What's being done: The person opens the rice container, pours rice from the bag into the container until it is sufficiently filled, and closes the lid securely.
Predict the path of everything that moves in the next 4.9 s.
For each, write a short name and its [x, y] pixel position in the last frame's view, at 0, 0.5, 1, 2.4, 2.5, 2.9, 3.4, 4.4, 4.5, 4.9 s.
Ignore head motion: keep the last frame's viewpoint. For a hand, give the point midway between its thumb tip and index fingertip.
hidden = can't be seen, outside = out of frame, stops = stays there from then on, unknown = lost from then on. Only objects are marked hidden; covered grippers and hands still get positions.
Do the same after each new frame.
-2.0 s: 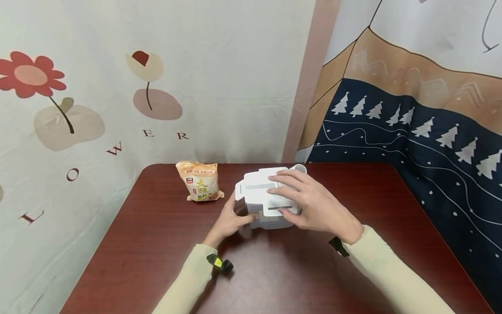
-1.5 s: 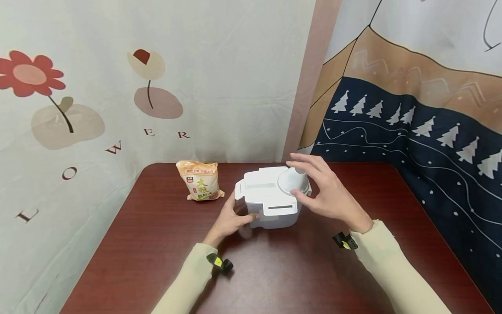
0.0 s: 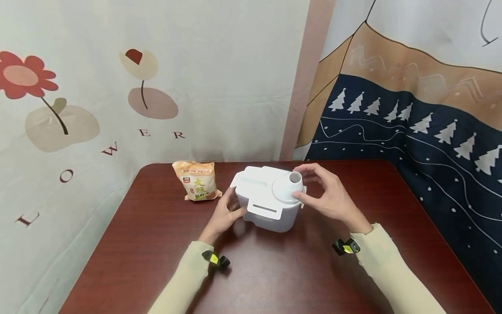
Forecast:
left hand: [238, 197] [243, 198] [241, 196] [242, 196] [242, 196] [241, 197] [251, 210] stops
right hand: [288, 183] [287, 185] [282, 196] [276, 202] [275, 203] [276, 201] [277, 202] [271, 202] stops

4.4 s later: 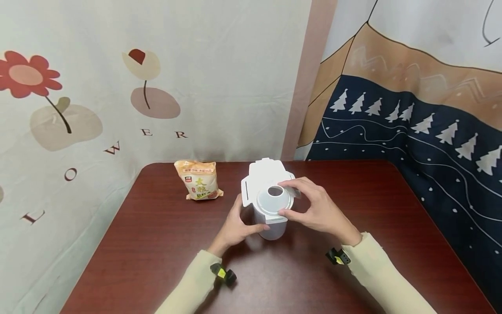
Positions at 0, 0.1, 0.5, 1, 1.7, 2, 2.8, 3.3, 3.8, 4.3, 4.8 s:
right hand: [272, 201] [272, 200] [272, 201] [268, 203] [265, 205] [265, 202] [264, 198] [263, 199] [264, 204] [267, 208] [262, 208]

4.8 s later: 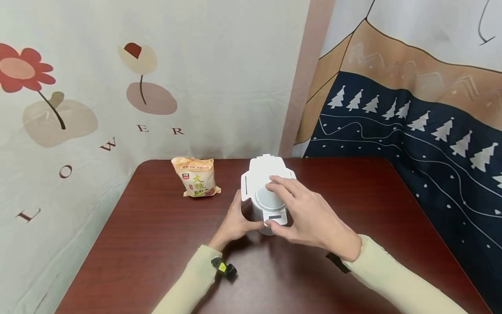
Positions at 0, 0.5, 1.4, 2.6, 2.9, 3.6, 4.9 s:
translucent plastic rice container: [262, 222] [269, 227] [270, 228] [268, 226] [268, 221] [270, 198] [270, 198]
white container lid with spout: [267, 186] [269, 188] [269, 188] [268, 187] [271, 183] [301, 172] [328, 184]
right hand: [261, 205] [267, 184] [266, 158] [258, 162] [263, 158] [299, 146] [328, 161]

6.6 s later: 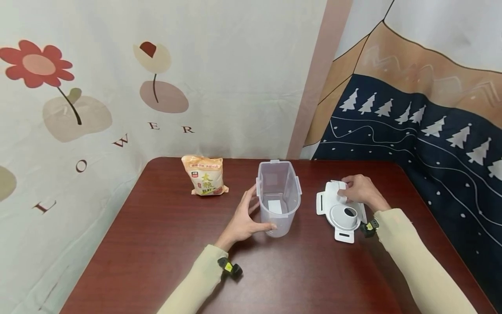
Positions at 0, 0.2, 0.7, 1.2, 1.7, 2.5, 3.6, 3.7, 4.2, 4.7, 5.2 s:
left hand: [260, 205] [260, 204] [260, 204] [260, 204] [260, 205] [260, 205] [249, 193] [245, 190] [214, 167] [184, 159] [188, 169]
right hand: [335, 187] [334, 187] [330, 185] [310, 190] [293, 197] [280, 200] stops

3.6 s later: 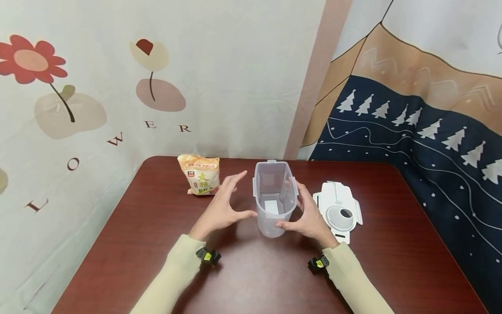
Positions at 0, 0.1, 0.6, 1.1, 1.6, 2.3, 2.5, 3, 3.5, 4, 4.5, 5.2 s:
left hand: [245, 194] [242, 190] [211, 167] [180, 159] [184, 168] [194, 178] [194, 179] [194, 181] [194, 183] [196, 185] [196, 182] [192, 176]

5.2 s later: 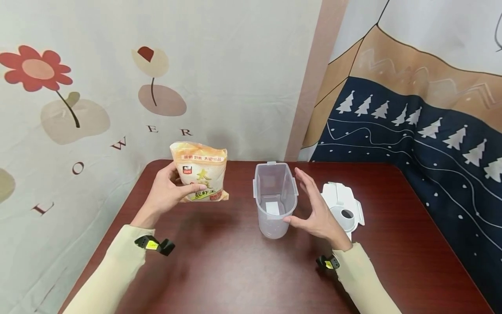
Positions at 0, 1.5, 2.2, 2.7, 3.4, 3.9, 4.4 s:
orange and white rice bag: [200, 172] [199, 163] [205, 170] [210, 176] [221, 175] [226, 175] [230, 175]
left hand: [193, 177] [189, 168] [195, 175] [201, 181] [214, 178] [217, 176] [217, 174]
right hand: [283, 195] [218, 175] [216, 182] [214, 183] [221, 185] [226, 185] [228, 183]

